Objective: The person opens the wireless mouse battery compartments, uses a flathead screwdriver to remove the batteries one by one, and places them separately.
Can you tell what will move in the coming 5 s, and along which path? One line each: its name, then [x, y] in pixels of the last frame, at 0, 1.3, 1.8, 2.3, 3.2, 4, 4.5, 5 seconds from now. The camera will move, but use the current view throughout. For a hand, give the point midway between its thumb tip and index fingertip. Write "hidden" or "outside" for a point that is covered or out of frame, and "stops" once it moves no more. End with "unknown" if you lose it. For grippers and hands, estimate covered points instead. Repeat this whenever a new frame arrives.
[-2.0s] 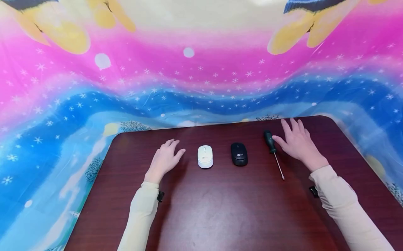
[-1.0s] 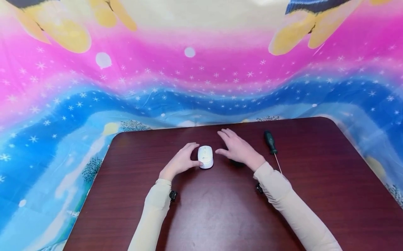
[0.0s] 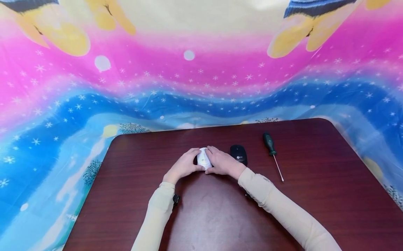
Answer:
white wireless mouse: [204, 158] [202, 152] [205, 153] [207, 152] [210, 156] stops
white battery cover: hidden hidden [206, 146] [209, 143] [212, 146] [216, 141] [223, 139] [227, 142]
left hand: [205, 159] [202, 153] [205, 149] [205, 147] [209, 149] [212, 151] [209, 151] [208, 151]
right hand: [207, 161] [206, 153] [209, 144] [209, 144] [212, 147] [217, 142] [223, 138] [228, 141]

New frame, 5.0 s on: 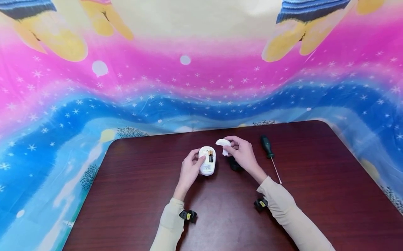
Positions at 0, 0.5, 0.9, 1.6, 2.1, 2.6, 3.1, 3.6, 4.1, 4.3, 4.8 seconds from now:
white battery cover: [224, 144] [225, 152] [225, 157] [222, 168] [222, 171] stops
right hand: [225, 144] [226, 151] [226, 157] [223, 168] [223, 171] [225, 173] [227, 168] [239, 156] [257, 147] [264, 145] [270, 146]

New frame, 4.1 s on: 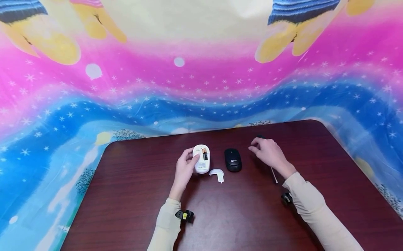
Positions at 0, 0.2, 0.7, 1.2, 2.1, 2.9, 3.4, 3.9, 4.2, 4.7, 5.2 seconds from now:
green-handled flathead screwdriver: [269, 163] [269, 163] [269, 163] [267, 155] [267, 155] [269, 145] [264, 135] [263, 128] [258, 127] [246, 129] [239, 132]
right hand: [253, 148] [260, 145] [266, 146] [267, 148] [267, 152] [269, 142] [267, 134] [264, 125] [261, 121] [248, 126] [237, 130]

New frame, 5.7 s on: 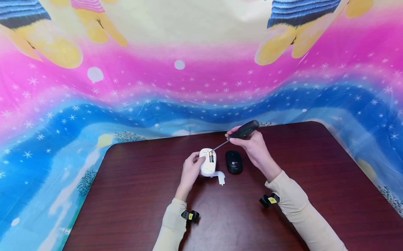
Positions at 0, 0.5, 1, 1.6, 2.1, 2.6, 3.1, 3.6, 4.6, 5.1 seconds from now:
green-handled flathead screwdriver: [234, 136] [231, 136] [230, 134] [230, 133] [238, 127] [247, 128] [256, 129] [263, 139] [272, 152] [271, 156]
right hand: [233, 134] [229, 135] [226, 137] [227, 137] [235, 129] [246, 129] [254, 133] [262, 142] [270, 156] [271, 163]

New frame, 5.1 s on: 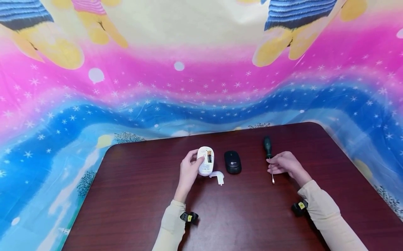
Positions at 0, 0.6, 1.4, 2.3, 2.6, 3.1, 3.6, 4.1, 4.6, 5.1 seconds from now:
right hand: [269, 163] [274, 158] [246, 141] [216, 151] [213, 152] [213, 151] [213, 147] [215, 149] [218, 150] [215, 146]

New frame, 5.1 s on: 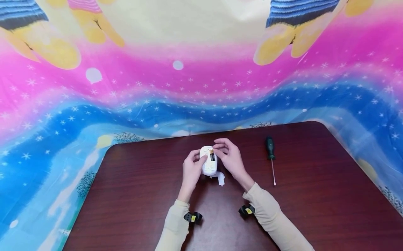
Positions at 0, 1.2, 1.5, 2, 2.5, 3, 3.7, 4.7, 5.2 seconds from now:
white wireless mouse: [208, 160] [206, 159] [205, 159] [204, 159] [200, 160] [194, 160] [188, 160] [191, 162] [193, 165]
black and gold battery: [212, 155] [210, 152] [210, 152] [213, 152] [212, 157] [209, 165] [205, 176] [206, 182] [207, 184]
left hand: [207, 154] [204, 153] [203, 153] [202, 153] [198, 153] [192, 154] [188, 155] [192, 163] [191, 159]
right hand: [215, 147] [210, 150] [210, 150] [215, 147] [215, 151] [211, 159] [205, 170] [205, 176] [205, 178]

